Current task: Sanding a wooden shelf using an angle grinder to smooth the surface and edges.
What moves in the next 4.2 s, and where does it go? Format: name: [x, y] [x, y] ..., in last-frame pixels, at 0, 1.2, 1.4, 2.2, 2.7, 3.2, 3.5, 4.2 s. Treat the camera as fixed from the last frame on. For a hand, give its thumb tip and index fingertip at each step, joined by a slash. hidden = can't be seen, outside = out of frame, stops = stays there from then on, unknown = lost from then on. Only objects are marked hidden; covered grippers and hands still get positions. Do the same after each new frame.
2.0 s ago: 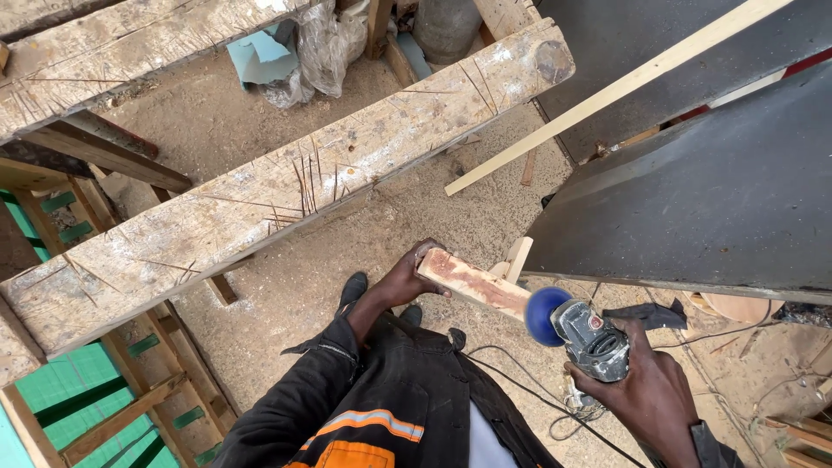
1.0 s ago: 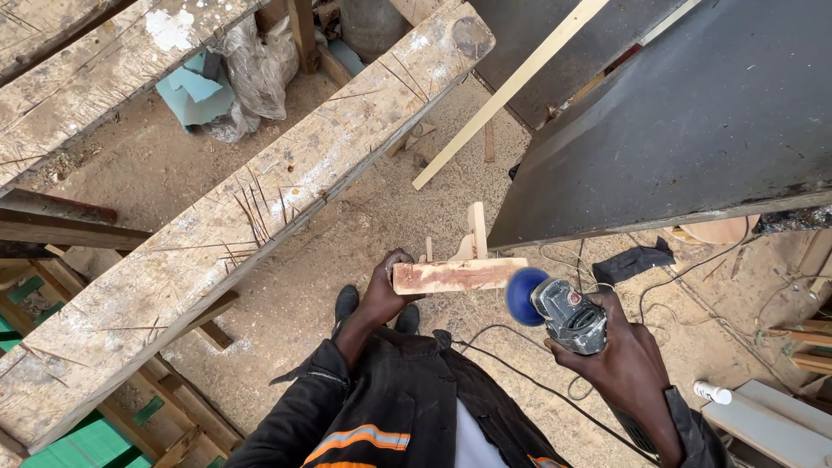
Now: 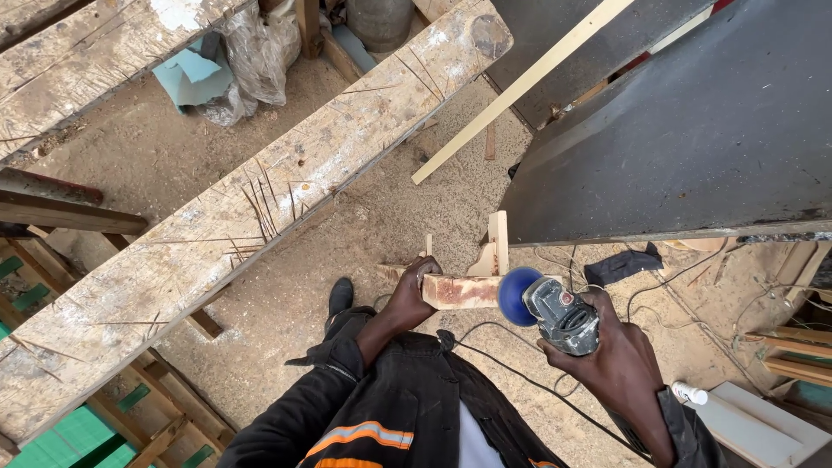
wooden shelf: [473, 289] [463, 282] [464, 286] [463, 281] [465, 283] [459, 280] [459, 265] [464, 260]
angle grinder with blue disc: [564, 317] [551, 302] [558, 303] [560, 303] [553, 299] [545, 294] [582, 288] [583, 282]
left hand: [456, 299]/[440, 285] [446, 291]/[429, 282] [448, 293]/[431, 283] [444, 290]/[427, 278] [447, 291]/[432, 278] [442, 288]/[427, 276] [431, 279]/[414, 265] [433, 276]/[420, 263]
right hand: [542, 346]/[575, 299] [532, 336]/[566, 285] [539, 334]/[573, 283] [540, 335]/[576, 286] [535, 332]/[568, 283] [528, 327]/[562, 276] [559, 318]/[600, 269] [562, 318]/[601, 266]

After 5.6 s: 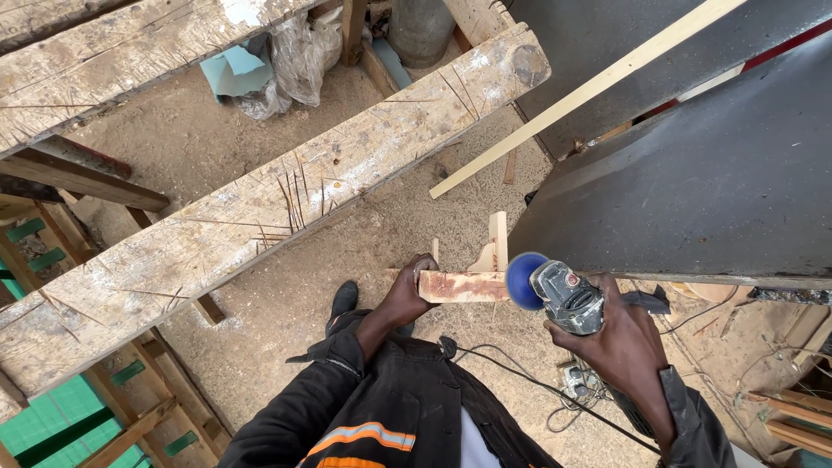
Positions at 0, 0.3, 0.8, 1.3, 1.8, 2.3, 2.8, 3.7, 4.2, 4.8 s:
wooden shelf: [471, 285] [481, 291] [478, 270] [482, 240] [496, 259] [490, 271] [500, 272] [473, 339] [552, 290] [532, 285]
angle grinder with blue disc: [569, 298] [575, 301] [610, 300] [616, 353] [599, 378] [597, 387] [606, 388] [604, 438] [622, 420] [649, 393]
left hand: [449, 293]/[432, 281] [461, 296]/[446, 285] [447, 288]/[433, 270] [457, 261]/[444, 234] [521, 242]/[475, 239] [496, 248]/[471, 231] [467, 303]/[462, 267] [510, 331]/[536, 351] [527, 287]/[539, 246] [488, 311]/[492, 273]
right hand: [549, 328]/[591, 281] [555, 331]/[597, 283] [586, 328]/[630, 285] [591, 357]/[636, 353] [577, 379]/[618, 382] [575, 392]/[607, 392] [584, 393]/[616, 389] [572, 425]/[607, 438] unknown

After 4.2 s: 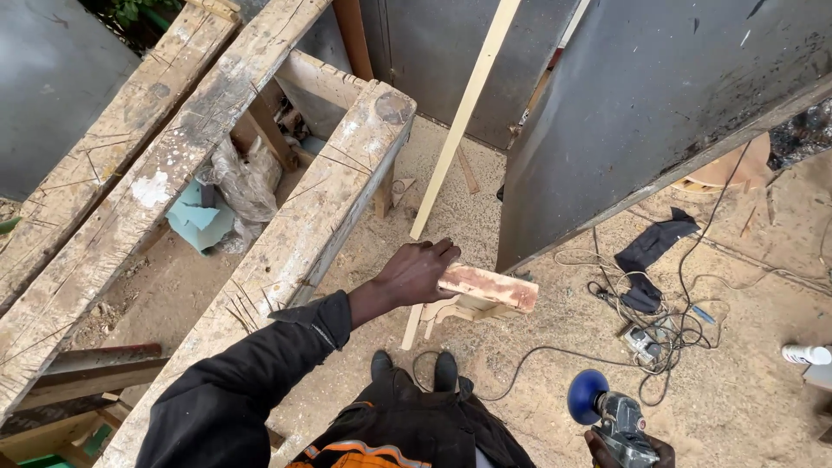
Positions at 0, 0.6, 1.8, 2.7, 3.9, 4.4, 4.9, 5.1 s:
wooden shelf: [481, 291] [463, 295] [412, 303] [412, 304] hidden hidden [432, 299] [433, 298]
angle grinder with blue disc: [602, 382] [597, 347] [478, 294] [471, 261] [570, 398] [582, 387] [567, 375] [571, 376]
left hand: [457, 300]/[451, 259] [435, 339]/[424, 302] [400, 351]/[392, 311] [392, 353]/[395, 302] unknown

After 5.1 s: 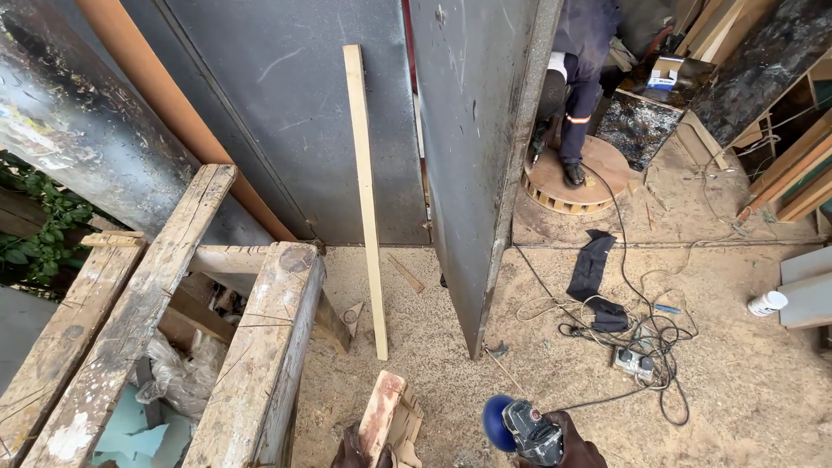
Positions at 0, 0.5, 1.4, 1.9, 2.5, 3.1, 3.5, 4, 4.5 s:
wooden shelf: [386, 416] [387, 420] [388, 428] [395, 432] [399, 428] [383, 446] [376, 455] stops
angle grinder with blue disc: [533, 434] [538, 439] [537, 448] [541, 451] [527, 410] [435, 396] [422, 392] stops
left hand: [388, 440]/[360, 423] [390, 447]/[366, 426] [382, 465]/[365, 431] [397, 462]/[377, 431] [401, 467]/[373, 430] outside/[358, 458] outside/[358, 457] outside/[359, 455] outside/[356, 451]
right hand: [515, 461]/[543, 420] [522, 466]/[551, 423] outside/[546, 431] outside/[549, 436] [512, 449]/[533, 391] [436, 438]/[439, 369] [424, 433]/[428, 368] [419, 428]/[419, 365] [421, 427]/[431, 367]

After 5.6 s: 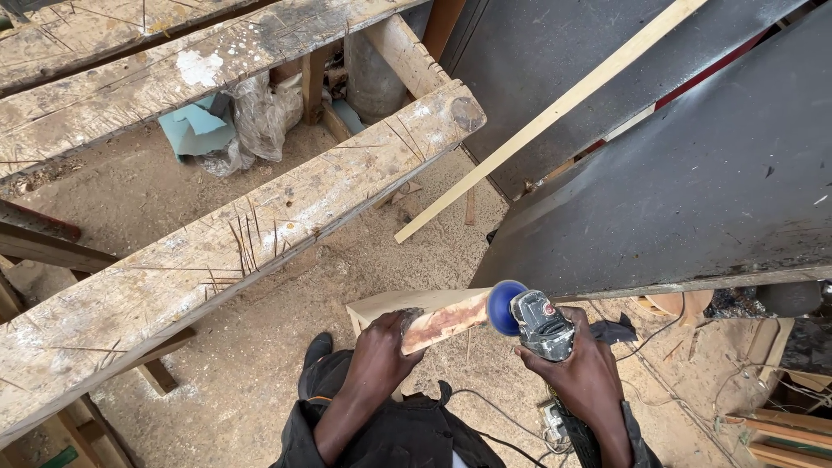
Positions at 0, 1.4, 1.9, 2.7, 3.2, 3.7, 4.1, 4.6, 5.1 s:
wooden shelf: [437, 320] [434, 322] [433, 323] [434, 322] [435, 321] [442, 309] [451, 313] [484, 306] [503, 304]
angle grinder with blue disc: [543, 326] [535, 326] [530, 329] [531, 328] [535, 327] [553, 333] [568, 389] [540, 427] [541, 419]
left hand: [423, 353]/[419, 309] [425, 355]/[419, 311] [424, 356]/[420, 312] [424, 355]/[416, 312] [423, 354]/[417, 310] [423, 343]/[410, 298] [424, 349]/[420, 302] [460, 330]/[489, 293] [490, 329]/[521, 318]
right hand: [521, 351]/[559, 313] [513, 355]/[549, 310] [509, 358]/[544, 313] [510, 357]/[546, 316] [513, 357]/[549, 317] [530, 357]/[568, 324] [546, 402]/[585, 393] [523, 431]/[553, 434] [525, 430]/[550, 427]

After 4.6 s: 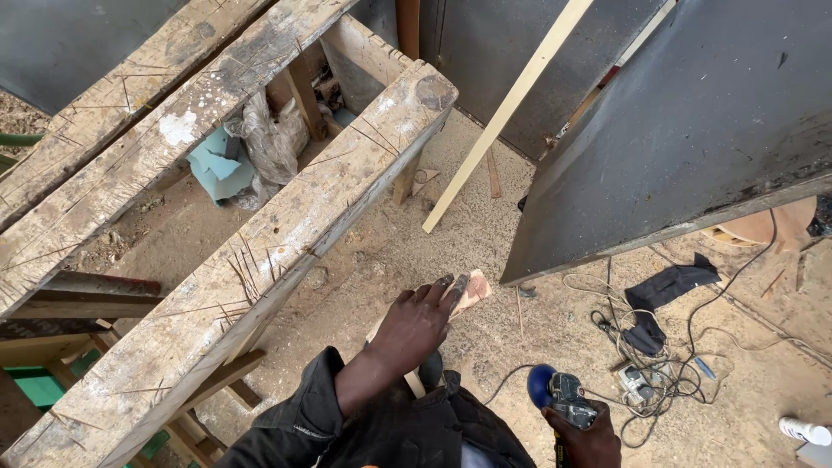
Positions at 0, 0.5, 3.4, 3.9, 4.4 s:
wooden shelf: [462, 294] [477, 289] [422, 322] [421, 317] [426, 298]
angle grinder with blue disc: [567, 403] [564, 395] hidden hidden [533, 422]
left hand: [443, 322]/[463, 280] [470, 317]/[498, 300] [400, 385]/[383, 343] [396, 369]/[387, 349] [399, 341]/[388, 316]

